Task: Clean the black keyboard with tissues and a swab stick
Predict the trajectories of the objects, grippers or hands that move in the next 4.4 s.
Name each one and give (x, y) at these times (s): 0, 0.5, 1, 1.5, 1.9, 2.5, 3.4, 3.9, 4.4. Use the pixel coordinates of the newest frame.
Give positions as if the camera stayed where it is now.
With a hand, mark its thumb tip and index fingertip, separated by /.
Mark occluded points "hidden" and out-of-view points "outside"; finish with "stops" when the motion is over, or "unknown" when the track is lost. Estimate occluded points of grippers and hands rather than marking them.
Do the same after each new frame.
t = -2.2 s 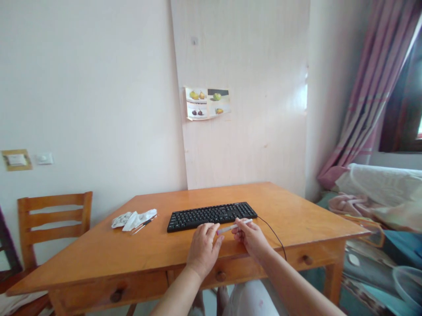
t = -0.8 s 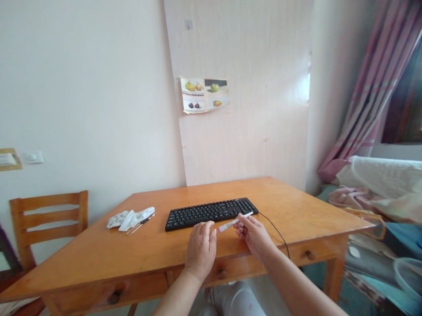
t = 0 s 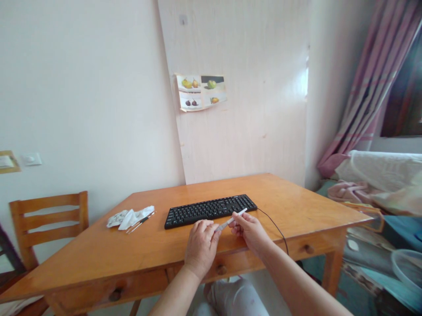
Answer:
left hand: (218, 232)/(220, 228) (215, 230)/(216, 238) (210, 228)/(212, 226) (219, 231)/(222, 230) (216, 230)/(217, 240) (210, 227)/(213, 227) (216, 230)/(217, 240) (216, 230)/(215, 241) (212, 226)/(214, 229)

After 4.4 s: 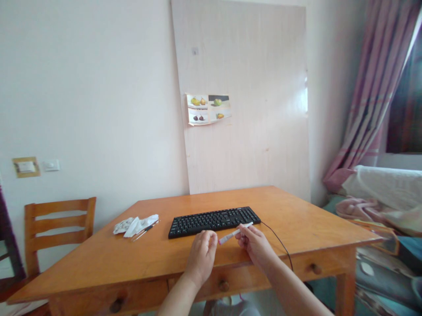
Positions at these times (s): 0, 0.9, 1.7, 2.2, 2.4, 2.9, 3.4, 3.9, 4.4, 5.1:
small white-handled cleaning brush: (235, 233) (234, 234) (241, 229) (243, 209) (238, 206) (232, 209) (238, 213) (227, 205) (227, 211) (225, 207)
left hand: (215, 237)/(218, 241) (221, 243)/(219, 255) (188, 223)/(192, 233) (172, 223)/(171, 225) (175, 225)/(173, 228) (176, 226)/(175, 230) (176, 226)/(175, 231) stops
right hand: (240, 225)/(241, 231) (239, 227)/(237, 233) (246, 224)/(247, 227) (241, 204)/(244, 208) (235, 202)/(236, 206) (231, 206)/(233, 211) (235, 208)/(239, 211) (225, 201)/(226, 205) (227, 209)/(228, 212) (223, 203)/(225, 207)

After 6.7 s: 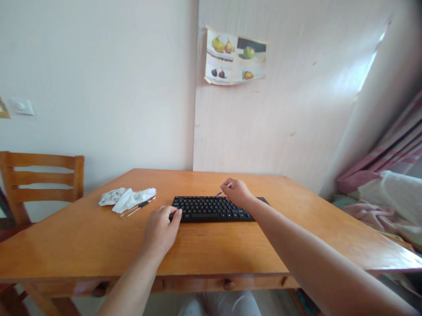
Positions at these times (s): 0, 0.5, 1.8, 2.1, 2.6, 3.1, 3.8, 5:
small white-handled cleaning brush: (224, 190) (228, 200) (222, 198) (225, 204) (224, 195) (214, 194) (223, 205) (214, 189)
right hand: (222, 187)/(223, 191) (228, 197)/(228, 201) (221, 195)/(222, 199) (225, 201)/(226, 206) (222, 191)/(224, 195) (212, 191)/(213, 196) (221, 202)/(222, 206) (216, 185)/(216, 188)

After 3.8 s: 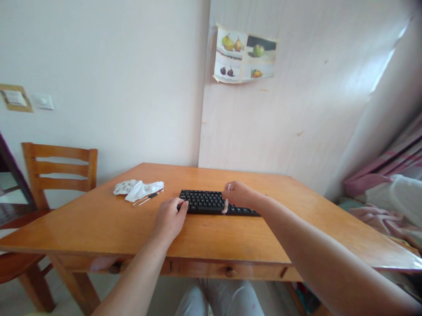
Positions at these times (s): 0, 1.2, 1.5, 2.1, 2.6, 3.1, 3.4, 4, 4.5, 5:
small white-handled cleaning brush: (227, 199) (219, 184) (227, 184) (212, 183) (194, 183) (193, 185) (190, 190) (192, 197) (186, 194) (203, 194)
left hand: (187, 202)/(186, 208) (187, 201)/(189, 212) (168, 184)/(170, 198) (174, 175)/(174, 185) (176, 175)/(184, 184) stops
right hand: (225, 196)/(227, 200) (221, 180)/(221, 182) (227, 178)/(229, 184) (212, 179)/(213, 183) (191, 183)/(189, 187) (190, 184)/(189, 191) (188, 189)/(191, 196) (189, 193)/(194, 201) (185, 193)/(186, 198) (204, 192)/(206, 197)

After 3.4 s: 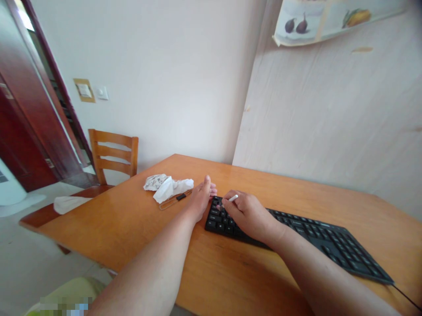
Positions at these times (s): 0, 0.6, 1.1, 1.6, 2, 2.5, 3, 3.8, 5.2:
small white-handled cleaning brush: (228, 202) (232, 215) (223, 209) (247, 211) (241, 216) (223, 211) (249, 214) (234, 200) (240, 201)
right hand: (225, 200)/(228, 211) (227, 208)/(233, 222) (222, 207)/(221, 214) (248, 209)/(252, 218) (238, 210)/(245, 222) (219, 210)/(218, 221) (243, 203)/(250, 214) (231, 195)/(234, 207) (238, 196)/(244, 209)

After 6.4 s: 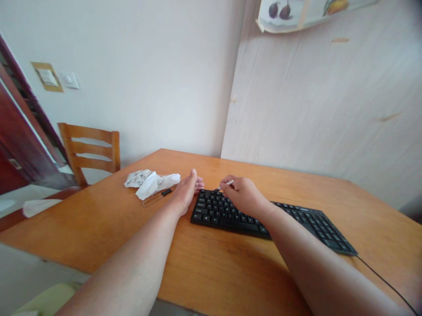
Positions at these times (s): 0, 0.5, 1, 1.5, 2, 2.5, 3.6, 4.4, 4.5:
small white-handled cleaning brush: (224, 186) (228, 191) (229, 201) (235, 180) (232, 189) (233, 197) (237, 187) (240, 198) (242, 201)
right hand: (222, 184)/(221, 190) (227, 186)/(231, 197) (228, 194)/(234, 206) (234, 174)/(235, 186) (229, 183)/(236, 196) (231, 192)/(237, 205) (235, 182)/(239, 193) (238, 194)/(245, 203) (239, 196)/(247, 205)

